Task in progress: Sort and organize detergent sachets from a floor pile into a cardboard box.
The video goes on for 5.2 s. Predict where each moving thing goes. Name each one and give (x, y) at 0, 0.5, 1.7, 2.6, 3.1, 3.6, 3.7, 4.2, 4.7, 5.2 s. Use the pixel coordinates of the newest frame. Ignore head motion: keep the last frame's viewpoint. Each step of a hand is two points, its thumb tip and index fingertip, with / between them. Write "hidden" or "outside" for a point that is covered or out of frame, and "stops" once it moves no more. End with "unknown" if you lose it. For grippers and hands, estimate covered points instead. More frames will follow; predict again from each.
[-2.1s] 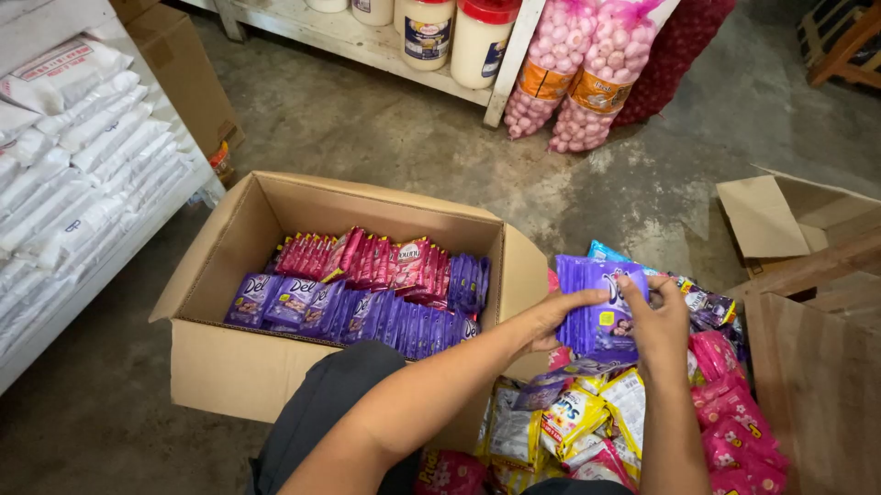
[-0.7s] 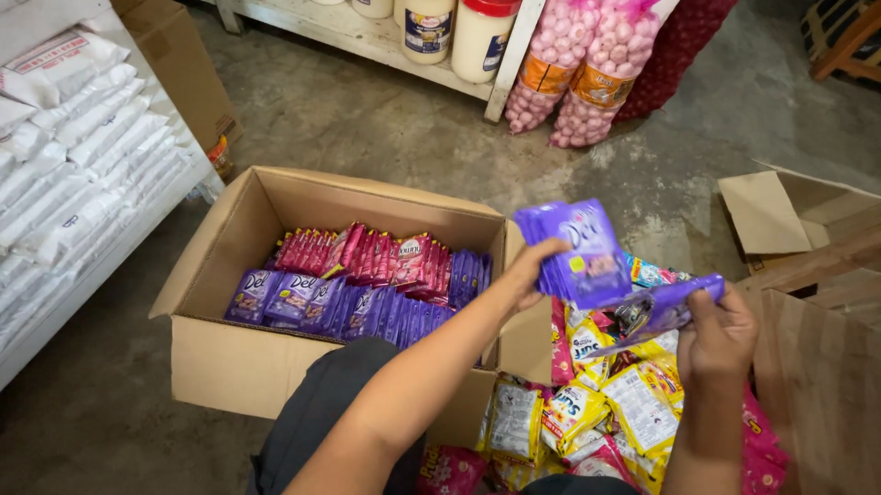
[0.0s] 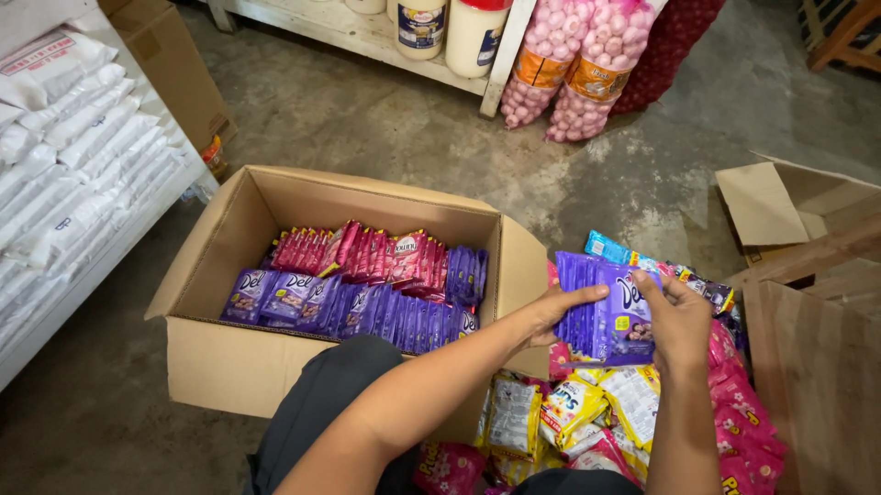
thick stack of purple Del sachets: (608, 311) (593, 275) (576, 275) (588, 279) (532, 260) (466, 246) (453, 247) (424, 235) (415, 253) (408, 259)
left hand: (605, 291)/(619, 288) (566, 255)/(596, 262) (556, 260)/(574, 260) (565, 260)/(579, 264) (498, 220)/(537, 244) (471, 222)/(472, 222) (452, 217)/(451, 219) (416, 207)/(406, 205) (404, 231)/(374, 224) (390, 241)/(374, 223)
right hand: (639, 275)/(637, 279) (655, 281)/(655, 257) (626, 296)/(639, 279) (656, 271)/(634, 262) (557, 269)/(548, 244) (490, 233)/(465, 245) (474, 230)/(453, 245) (436, 222)/(418, 234) (423, 247)/(415, 242) (409, 245)/(420, 239)

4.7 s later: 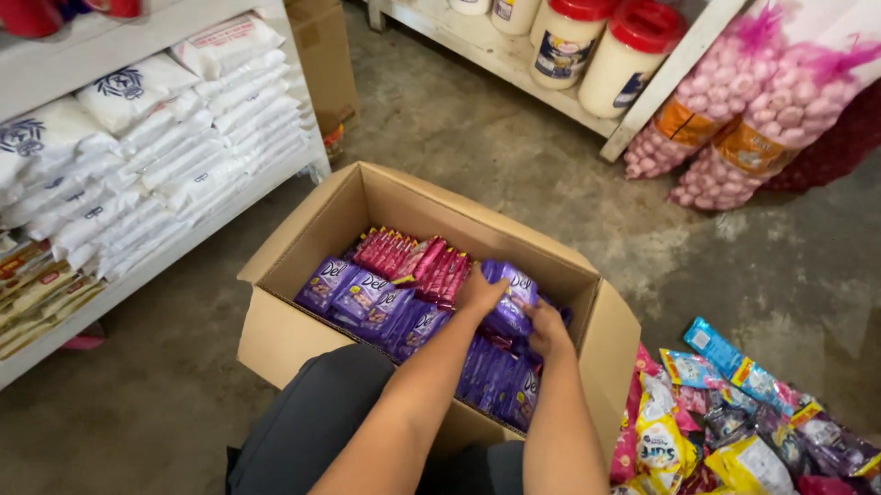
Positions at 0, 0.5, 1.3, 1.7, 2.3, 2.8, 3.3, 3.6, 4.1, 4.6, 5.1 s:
left hand: (509, 281)/(478, 263) (489, 285)/(477, 260) (489, 294)/(492, 271) (482, 293)/(485, 272) (505, 307)/(498, 273) (535, 328)/(534, 293) (558, 322)/(543, 290) (605, 301)/(593, 274) (670, 358)/(687, 326) (737, 465)/(769, 459) (754, 437)/(740, 459)
right hand: (523, 301)/(515, 292) (510, 297)/(521, 291) (498, 336)/(530, 279) (497, 333)/(518, 278) (501, 337)/(510, 308) (626, 373)/(636, 341) outside outside outside outside outside

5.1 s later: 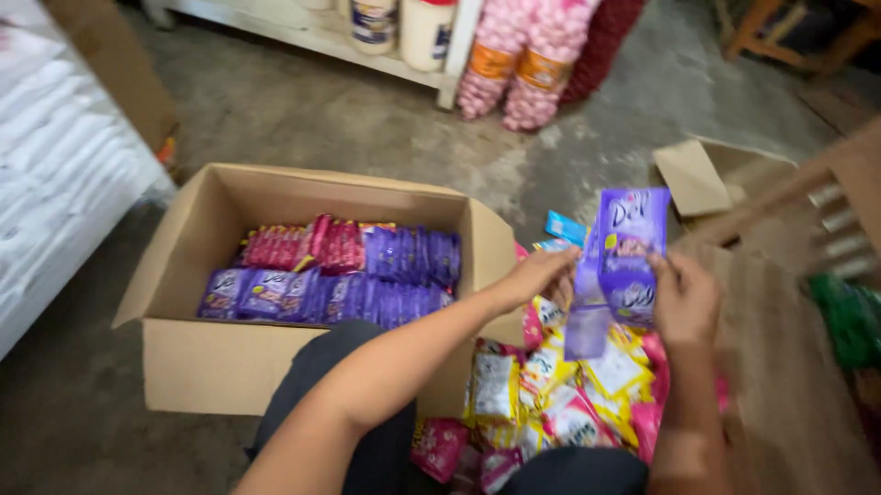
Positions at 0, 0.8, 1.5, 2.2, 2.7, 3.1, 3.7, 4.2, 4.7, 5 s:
strip of purple Del sachets: (619, 268) (565, 302) (569, 321) (569, 337) (594, 317) (540, 274) (584, 272) (570, 287) (525, 251) (563, 264)
left hand: (574, 250)/(575, 273) (574, 291)/(560, 268) (571, 353)/(601, 336) (576, 262)/(563, 318) (569, 259)/(558, 302) (559, 201)/(594, 210) (562, 216)/(599, 241) (575, 277)/(587, 277) (480, 169)/(508, 167) (539, 209)/(566, 234)
right hand: (653, 267)/(656, 270) (627, 329)/(612, 322) (585, 345)/(584, 294) (598, 343)/(584, 315) (629, 331)/(618, 296) (545, 335)/(529, 320) (621, 266)/(620, 254) (600, 254)/(605, 244) (569, 324)/(558, 317) (598, 274)/(596, 260)

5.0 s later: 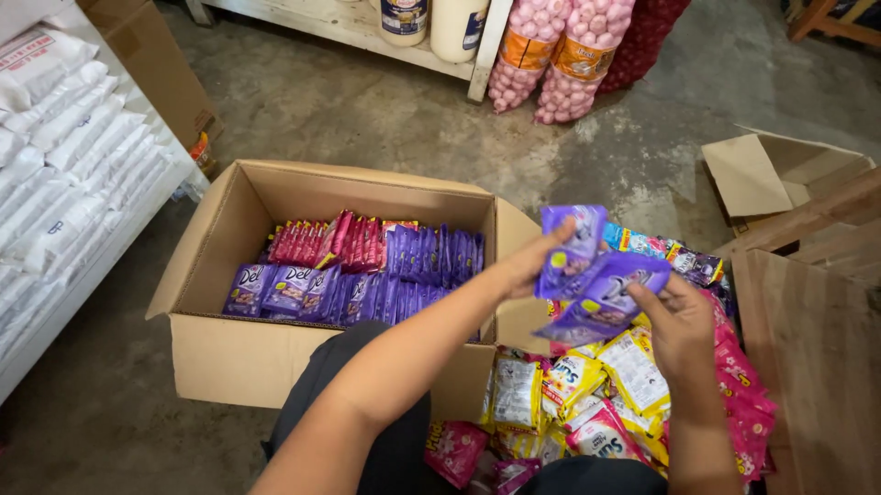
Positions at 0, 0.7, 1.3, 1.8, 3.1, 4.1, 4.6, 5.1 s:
strip of purple Del sachets: (595, 279) (597, 293) (595, 276) (597, 295) (511, 267) (463, 307) stops
left hand: (568, 218)/(598, 243) (601, 288)/(618, 284) (547, 215)/(593, 238) (582, 269)/(613, 287) (514, 252)/(516, 248) (482, 325)/(441, 284) (476, 334)/(463, 304) (461, 333)/(458, 321)
right hand: (633, 289)/(630, 274) (617, 270)/(643, 255) (640, 285)/(633, 262) (648, 283)/(653, 269) (524, 269)/(518, 255) (508, 305)/(517, 276) (513, 313)/(518, 283) (488, 338)/(474, 327)

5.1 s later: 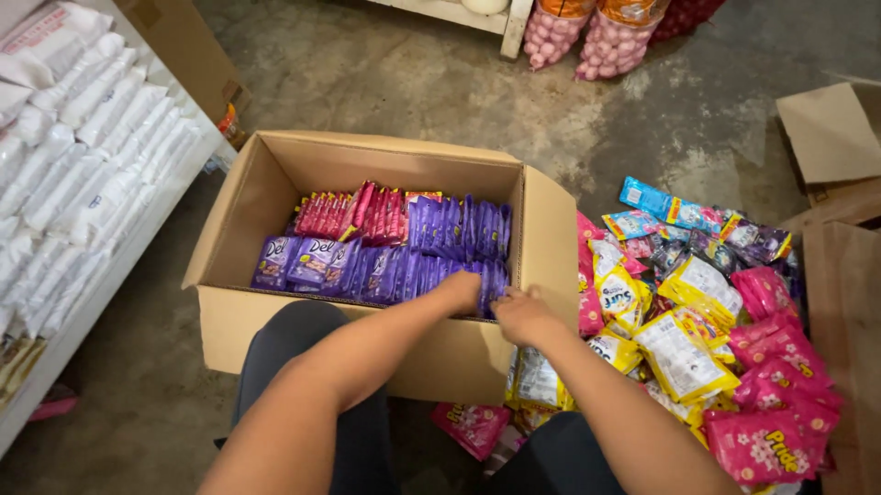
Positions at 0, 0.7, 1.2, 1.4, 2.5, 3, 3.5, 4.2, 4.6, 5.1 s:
strip of purple Del sachets: (487, 286) (481, 314) stops
strip of purple Del sachets: hidden outside outside outside outside (596, 286) (606, 304) (616, 319) (564, 284) (592, 283)
left hand: (483, 310)/(480, 298) (505, 300)/(511, 281) (500, 308)/(504, 281) (496, 310)/(501, 286) (662, 342)/(684, 335) (592, 178)/(665, 182) (575, 177)/(620, 163) (641, 311)/(662, 283) (540, 158)/(588, 147) (563, 178)/(598, 173)
right hand: (509, 318)/(495, 306) (706, 436)/(701, 420) outside outside outside (618, 288)/(609, 270) (656, 344)/(645, 315) (666, 240)/(690, 231) (592, 302)/(576, 293) (651, 279)/(644, 269)

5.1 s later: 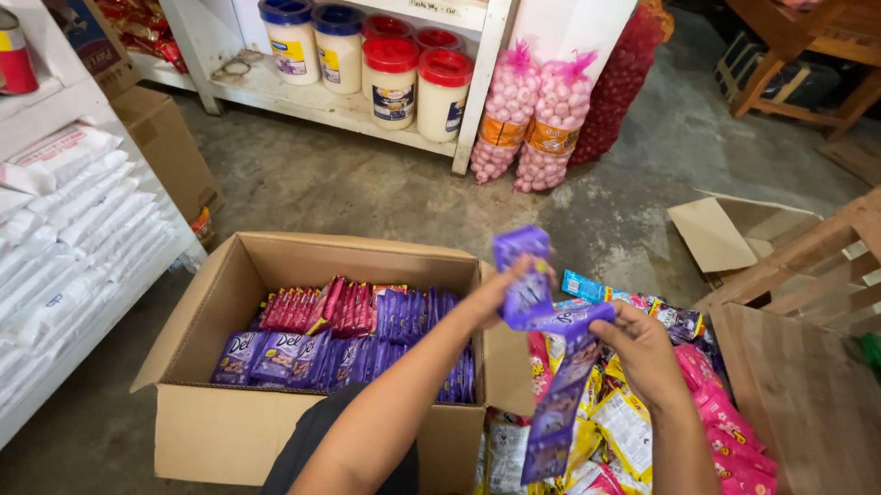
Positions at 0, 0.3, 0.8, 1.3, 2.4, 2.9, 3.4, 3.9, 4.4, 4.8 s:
strip of purple Del sachets: (551, 323) (563, 338) (561, 340) (521, 308) (560, 316) (533, 308) (575, 329) (558, 305) (521, 283) (420, 311)
left hand: (523, 255)/(547, 253) (552, 300)/(580, 308) (567, 319)/(582, 320) (485, 254)/(522, 251) (539, 298)/(565, 291) (479, 241)/(511, 238) (563, 309)/(586, 327) (555, 301)/(576, 303) (527, 300)/(517, 245) (396, 268)/(410, 280)
right hand: (593, 327)/(587, 320) (592, 312)/(590, 308) (584, 300)/(592, 299) (552, 359)/(538, 349) (627, 327)/(627, 293) (589, 369)/(576, 322) (607, 308)/(616, 278) (600, 297)/(586, 290) (548, 287)/(517, 281) (429, 305)/(425, 277)

